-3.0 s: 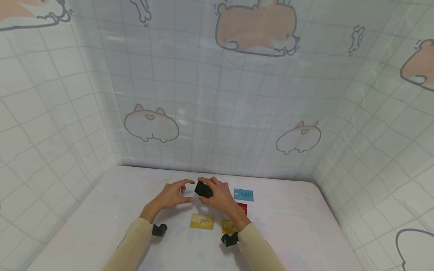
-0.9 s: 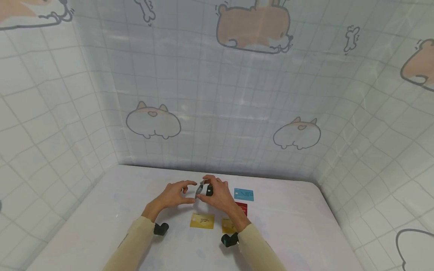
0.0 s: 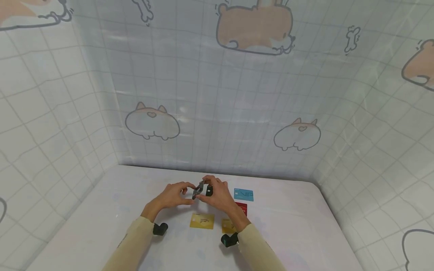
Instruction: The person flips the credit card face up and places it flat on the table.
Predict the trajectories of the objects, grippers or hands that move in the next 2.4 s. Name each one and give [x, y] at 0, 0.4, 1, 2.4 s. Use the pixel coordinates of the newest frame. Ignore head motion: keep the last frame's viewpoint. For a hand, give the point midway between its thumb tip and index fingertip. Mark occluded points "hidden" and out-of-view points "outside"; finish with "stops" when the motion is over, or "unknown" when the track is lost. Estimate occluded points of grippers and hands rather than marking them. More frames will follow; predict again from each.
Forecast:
black VIP card: [198, 190] [197, 189] [196, 189] [195, 198]
right hand: [193, 189] [195, 188] [196, 189] [196, 201]

